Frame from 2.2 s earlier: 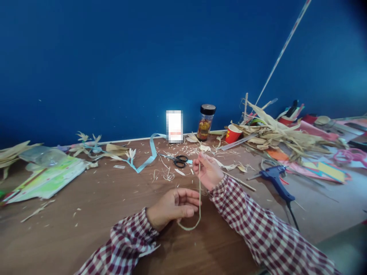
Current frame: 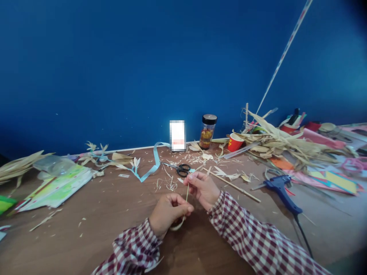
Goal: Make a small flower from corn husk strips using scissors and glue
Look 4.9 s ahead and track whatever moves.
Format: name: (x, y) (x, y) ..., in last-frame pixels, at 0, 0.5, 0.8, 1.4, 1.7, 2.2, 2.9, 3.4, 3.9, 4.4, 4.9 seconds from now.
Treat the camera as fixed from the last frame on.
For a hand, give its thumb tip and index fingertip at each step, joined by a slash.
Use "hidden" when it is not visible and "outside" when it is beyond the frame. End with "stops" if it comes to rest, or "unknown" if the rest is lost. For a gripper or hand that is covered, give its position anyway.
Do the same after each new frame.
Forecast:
thin corn husk strip: (187, 199) (191, 199) (191, 196) (184, 190) (181, 192) (177, 180) (177, 187) (172, 175) (184, 187) (185, 192) (187, 191)
left hand: (194, 207)/(188, 210) (194, 205)/(197, 208) (196, 213)/(192, 215) (180, 186)/(178, 175) (178, 186)/(179, 183) (158, 175)/(158, 174) (176, 184)/(179, 195) (166, 176)/(171, 183) (184, 192)/(185, 204) (187, 200)/(185, 205) (187, 196)/(192, 200)
right hand: (188, 176)/(190, 179) (194, 170)/(192, 167) (199, 166)/(201, 168) (185, 189)/(181, 174) (180, 197)/(178, 180) (184, 181)/(185, 194) (187, 181)/(185, 183) (185, 183)/(177, 185) (186, 180)/(180, 182) (183, 184)/(184, 188) (184, 185)/(186, 189)

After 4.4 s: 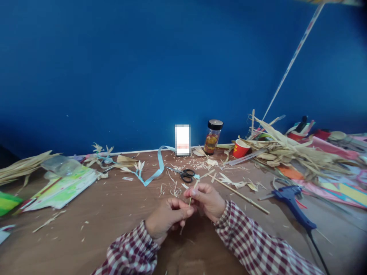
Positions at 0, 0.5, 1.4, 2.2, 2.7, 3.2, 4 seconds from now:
thin corn husk strip: (190, 199) (193, 199) (193, 199) (194, 200) (206, 196) (205, 202) (202, 200)
left hand: (193, 208)/(190, 213) (194, 204)/(198, 209) (197, 215)/(189, 214) (195, 213)/(189, 215) (191, 207)/(185, 210) (190, 211)/(190, 213) (185, 202)/(181, 204)
right hand: (189, 191)/(190, 195) (190, 191)/(192, 196) (190, 194)/(197, 196) (197, 180)/(200, 186) (195, 199)/(193, 198) (194, 198)/(194, 200) (193, 193)/(194, 196)

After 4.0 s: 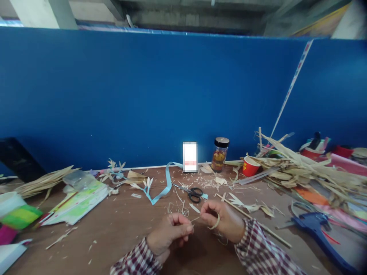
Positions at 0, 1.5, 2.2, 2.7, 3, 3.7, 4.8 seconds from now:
thin corn husk strip: (211, 223) (210, 220) (202, 225) (202, 224) (201, 222) stops
left hand: (194, 225)/(189, 227) (196, 223)/(198, 225) (193, 218)/(195, 215) (190, 221)/(195, 213) (192, 224)/(195, 217) (188, 225)/(190, 229) (190, 219)/(195, 218)
right hand: (202, 215)/(203, 218) (205, 205)/(204, 209) (196, 215)/(196, 221) (195, 215)/(195, 222) (194, 217)/(194, 223) (196, 225)/(195, 226) (196, 220)/(196, 224)

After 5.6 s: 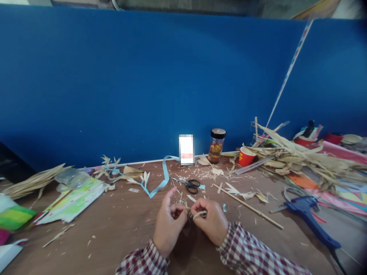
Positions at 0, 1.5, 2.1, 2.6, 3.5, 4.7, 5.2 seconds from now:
thin corn husk strip: (198, 214) (198, 209) (199, 210) (198, 206) (199, 208) (199, 212) (199, 212)
left hand: (189, 208)/(177, 189) (190, 208)/(185, 203) (191, 208)/(193, 211) (191, 213)/(194, 213) (187, 206)/(186, 202) (190, 210)/(191, 214) (189, 209)/(192, 208)
right hand: (194, 212)/(193, 215) (193, 212)/(194, 215) (193, 209)/(193, 213) (195, 209)/(195, 211) (195, 209)/(195, 211) (196, 205)/(194, 209) (197, 203)/(194, 208)

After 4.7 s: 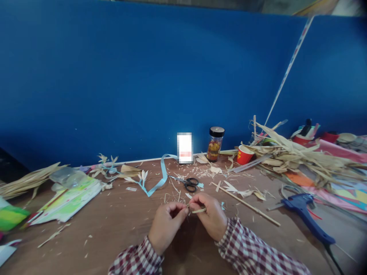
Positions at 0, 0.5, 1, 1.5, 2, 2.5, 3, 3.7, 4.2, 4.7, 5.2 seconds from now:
thin corn husk strip: (197, 211) (197, 210) (198, 209) (198, 211) (198, 212) (206, 198) (180, 195) (188, 200) stops
left hand: (188, 209)/(189, 212) (187, 208)/(190, 207) (186, 207)/(188, 203) (186, 206)/(189, 203) (188, 207)/(189, 215) (183, 202)/(186, 208) (175, 196)/(175, 199) (184, 203)/(184, 204) (186, 206)/(184, 208) (186, 206)/(185, 209) (187, 207)/(188, 201)
right hand: (194, 204)/(192, 207) (195, 202)/(192, 206) (196, 200)/(193, 204) (195, 201)/(192, 206) (194, 202)/(193, 207) (200, 190)/(198, 193) (231, 170)/(233, 167) (195, 202)/(190, 201) (195, 202)/(190, 203) stops

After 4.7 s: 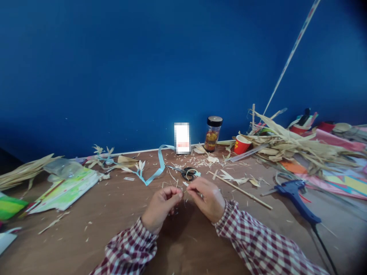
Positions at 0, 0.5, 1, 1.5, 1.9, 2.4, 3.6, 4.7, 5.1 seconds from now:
left hand: (183, 193)/(182, 196) (183, 194)/(185, 188) (183, 194)/(185, 193) (181, 194)/(183, 188) (181, 194)/(183, 194) (180, 192)/(185, 190) (182, 193)/(181, 195) (185, 194)/(187, 195) (186, 196)/(184, 200)

